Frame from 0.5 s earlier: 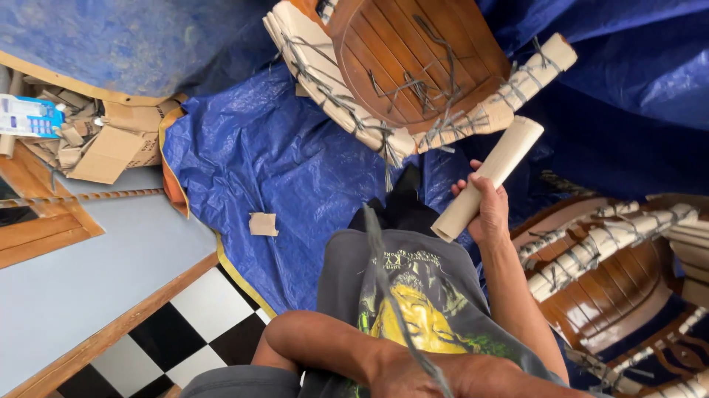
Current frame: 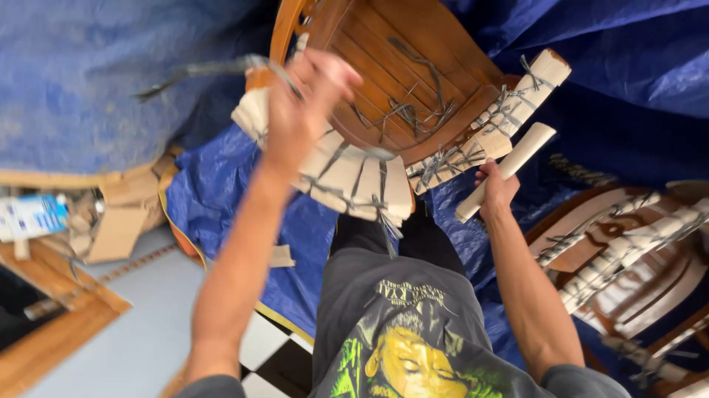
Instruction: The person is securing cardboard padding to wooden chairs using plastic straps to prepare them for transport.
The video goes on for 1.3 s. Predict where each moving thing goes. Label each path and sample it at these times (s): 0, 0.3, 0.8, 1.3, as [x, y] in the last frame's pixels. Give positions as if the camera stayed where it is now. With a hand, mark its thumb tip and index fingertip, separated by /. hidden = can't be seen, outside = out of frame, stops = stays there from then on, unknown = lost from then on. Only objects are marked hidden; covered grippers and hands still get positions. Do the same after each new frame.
wooden armchair with cardboard padding: [397, 102] [383, 90] [381, 75] [373, 98]
rolled cardboard piece: [507, 169] [530, 159] [512, 140] [435, 240]
gray plastic strap: [266, 66] [263, 84] [246, 70] [246, 15]
left hand: [341, 73]/[347, 81] [281, 16]/[264, 26] [283, 25]/[250, 28] outside
right hand: [488, 158]/[487, 164] [520, 145]/[515, 154] [510, 121]/[496, 135] [456, 223]/[434, 223]

